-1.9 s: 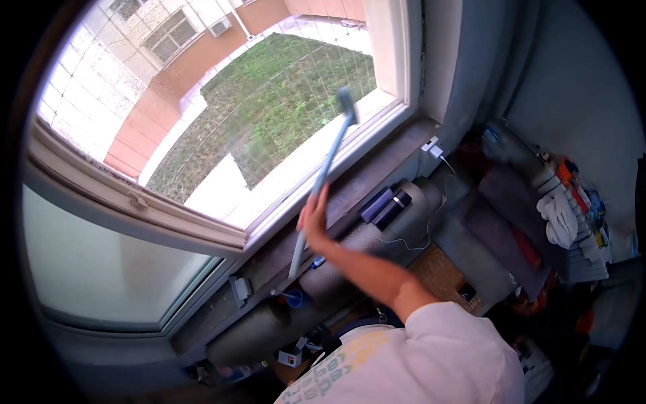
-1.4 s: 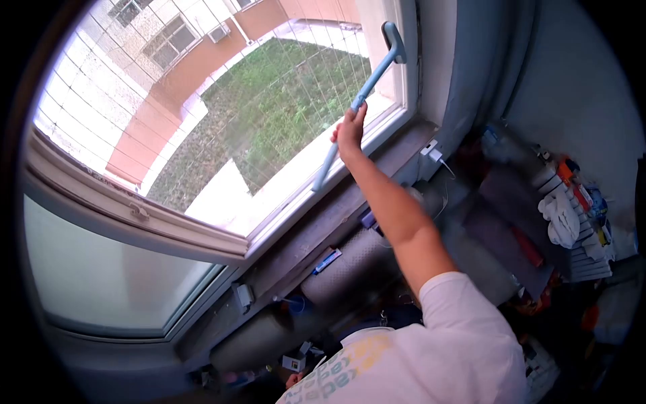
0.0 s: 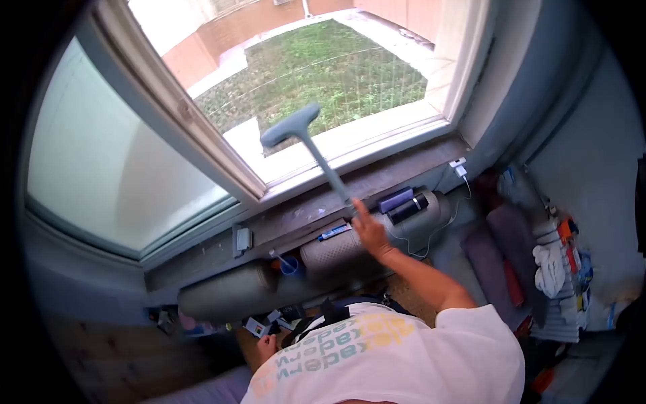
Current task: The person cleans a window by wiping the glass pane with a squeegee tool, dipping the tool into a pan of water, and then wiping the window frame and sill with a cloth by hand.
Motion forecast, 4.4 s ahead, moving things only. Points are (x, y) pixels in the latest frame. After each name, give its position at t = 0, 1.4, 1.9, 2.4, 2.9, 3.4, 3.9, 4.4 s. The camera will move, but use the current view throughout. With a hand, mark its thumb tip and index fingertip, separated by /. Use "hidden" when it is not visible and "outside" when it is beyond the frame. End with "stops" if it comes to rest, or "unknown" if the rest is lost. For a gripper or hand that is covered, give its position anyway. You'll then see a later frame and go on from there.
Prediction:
light blue long-handled squeegee: (333, 179) (230, 103) (334, 194) (435, 83) (425, 171) (455, 71) (451, 170) (483, 58)
left hand: (273, 335)/(272, 340) (283, 345)/(286, 349) (280, 350)/(281, 357) (288, 326)/(287, 333) (294, 341)/(295, 346) (306, 327)/(305, 334) (302, 327)/(301, 334) (371, 277)/(369, 286)
right hand: (355, 222)/(357, 200) (252, 132)/(244, 103) (356, 212)/(349, 195) (436, 105)/(439, 94) (432, 190)/(435, 182) (457, 87)/(459, 82) (455, 187)/(457, 182) (487, 70)/(484, 70)

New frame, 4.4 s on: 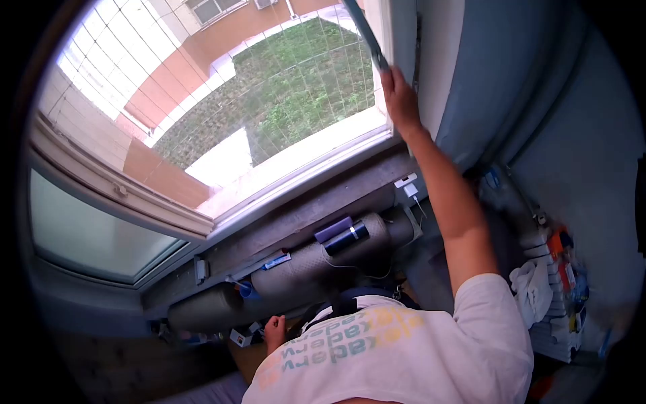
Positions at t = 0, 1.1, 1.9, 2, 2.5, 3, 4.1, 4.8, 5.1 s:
light blue long-handled squeegee: (378, 58) (371, 17) (387, 183) (374, 160) (195, 87) (293, 219) (150, 151) (231, 222) (106, 167)
brownish-pink cloth: hidden hidden hidden hidden (275, 323) (257, 335) (232, 313) (246, 270) (129, 219)
left hand: (283, 317)/(284, 324) (287, 326)/(285, 333) (276, 330)/(277, 336) (274, 328)/(275, 334) (264, 308)/(267, 312) (241, 318)/(245, 323) (213, 291)/(215, 295) (234, 226)/(227, 223) (103, 175)/(106, 175)
right hand: (383, 74)/(385, 73) (374, 36)/(377, 39) (394, 214)/(396, 213) (379, 195)/(381, 188) (206, 123)/(217, 123) (311, 252)/(320, 246) (167, 197)/(184, 194) (260, 255)/(269, 254) (180, 226)/(188, 228)

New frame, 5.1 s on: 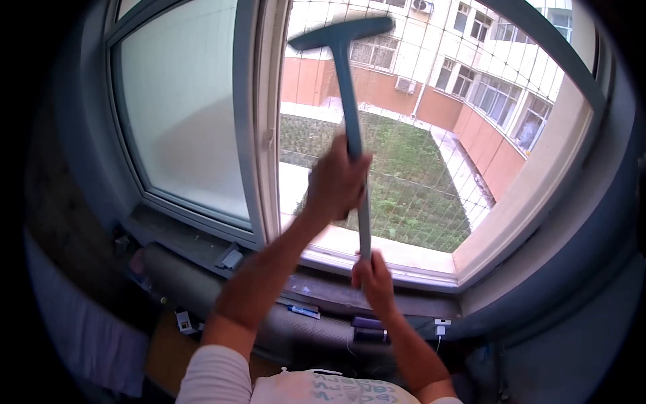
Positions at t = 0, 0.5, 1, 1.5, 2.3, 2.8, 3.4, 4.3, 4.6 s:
light blue long-handled squeegee: (354, 141) (317, 227) (339, 97) (324, 256) (349, 262) (500, 135) (467, 241) (495, 253) (551, 178)
brownish-pink cloth: (341, 211) (314, 274) (327, 146) (322, 298) (343, 313) (469, 187) hidden hidden (527, 219)
left hand: (368, 153)/(353, 149) (327, 236)/(315, 232) (350, 92)/(340, 96) (336, 259)/(324, 256) (362, 282)/(348, 277) (504, 150)/(489, 144) (481, 272)/(469, 262) (509, 277)/(496, 269) (554, 191)/(544, 184)
right hand: (362, 258)/(359, 262) (334, 315)/(332, 323) (342, 220)/(340, 231) (345, 330)/(347, 332) (353, 329)/(353, 333) (474, 212)/(460, 224) (436, 314)/(432, 317) (464, 320)/(462, 322) (531, 239)/(521, 249)

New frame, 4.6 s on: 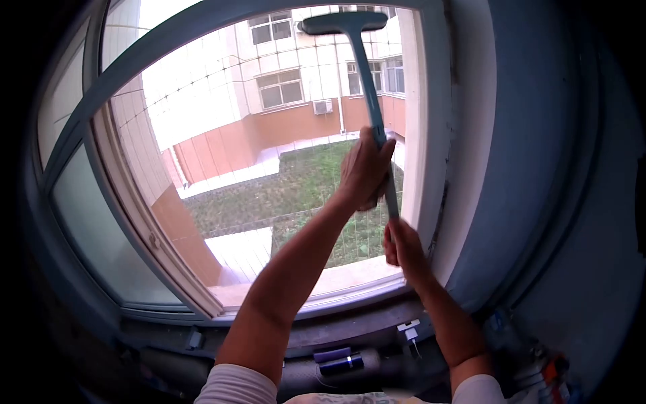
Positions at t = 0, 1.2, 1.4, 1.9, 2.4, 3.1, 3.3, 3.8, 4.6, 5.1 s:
light blue long-handled squeegee: (378, 129) (407, 166) (399, 230) (403, 299) (397, 326) (409, 341) (417, 345) (409, 351) (380, 327) (333, 236)
brownish-pink cloth: (372, 198) (402, 222) hidden hidden hidden (404, 372) (400, 380) (388, 395) (357, 383) (324, 312)
left hand: (392, 141)/(376, 142) (417, 177)/(402, 175) (409, 242)/(395, 239) (416, 307)/(404, 304) (407, 331)/(397, 328) (417, 349)/(405, 349) (422, 355)/(418, 357) (416, 368)/(403, 369) (382, 352)/(378, 342) (345, 265)/(343, 241)
right hand: (394, 217)/(389, 235) (413, 237)/(407, 252) (403, 290)/(397, 302) (402, 345)/(397, 351) (393, 366)/(392, 369) (414, 384)/(410, 395) (432, 403)/outside outside outside (340, 359)/(340, 355)

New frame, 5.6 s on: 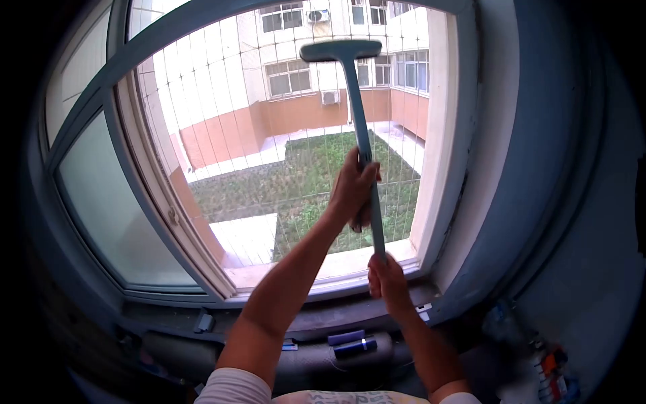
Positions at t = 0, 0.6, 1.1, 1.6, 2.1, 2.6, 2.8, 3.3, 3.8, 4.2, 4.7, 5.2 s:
light blue long-handled squeegee: (365, 157) (387, 251) (357, 212) (348, 264) (245, 191) (295, 326) (265, 269) (213, 224) (270, 332) (156, 172) (224, 282) (223, 276)
brownish-pink cloth: (360, 218) hidden hidden hidden (251, 247) hidden hidden hidden hidden (167, 224) hidden hidden
left hand: (376, 164)/(371, 157) (395, 278)/(385, 260) (361, 226)/(354, 218) (353, 288)/(343, 282) (251, 198)/(247, 195) (298, 337)/(293, 331) (265, 288)/(259, 280) (216, 231)/(214, 229) (271, 342)/(269, 340) (157, 169)/(163, 172) (224, 287)/(224, 288) (217, 291)/(217, 291)
right hand: (374, 254)/(373, 267) (384, 337)/(383, 343) (370, 286)/(363, 300) (365, 332)/(365, 339) (268, 269)/(270, 285) (308, 379)/(309, 385) (282, 339)/(286, 346) (234, 294)/(237, 308) (290, 389)/(295, 394) (188, 251)/(194, 266) (243, 344)/(248, 344) (239, 344)/(245, 350)

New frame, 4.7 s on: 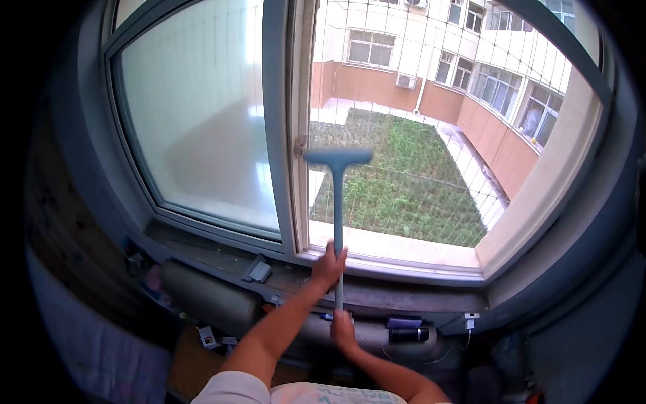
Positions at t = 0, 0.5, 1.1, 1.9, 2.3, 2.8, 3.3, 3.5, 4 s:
light blue long-handled squeegee: (338, 242) (364, 240) (338, 136) (399, 143) (371, 225) (362, 308) (350, 236) (340, 280) (327, 312)
brownish-pink cloth: hidden hidden (327, 196) (384, 205) (370, 230) (358, 251) (348, 266) (345, 292) (337, 343)
left hand: (346, 249)/(338, 248) (369, 259)/(359, 257) (345, 142)/(341, 148) (410, 149)/(399, 154) (377, 235)/(367, 234) (369, 316)/(362, 316) (359, 237)/(349, 237) (350, 288)/(341, 287) (336, 315)/(332, 321)
right hand: (333, 314)/(336, 316) (346, 318)/(344, 324) (331, 235)/(336, 238) (384, 243)/(383, 252) (362, 295)/(360, 301) (362, 365)/(363, 368) (349, 292)/(349, 298) (347, 332)/(348, 336) (353, 361)/(357, 366)

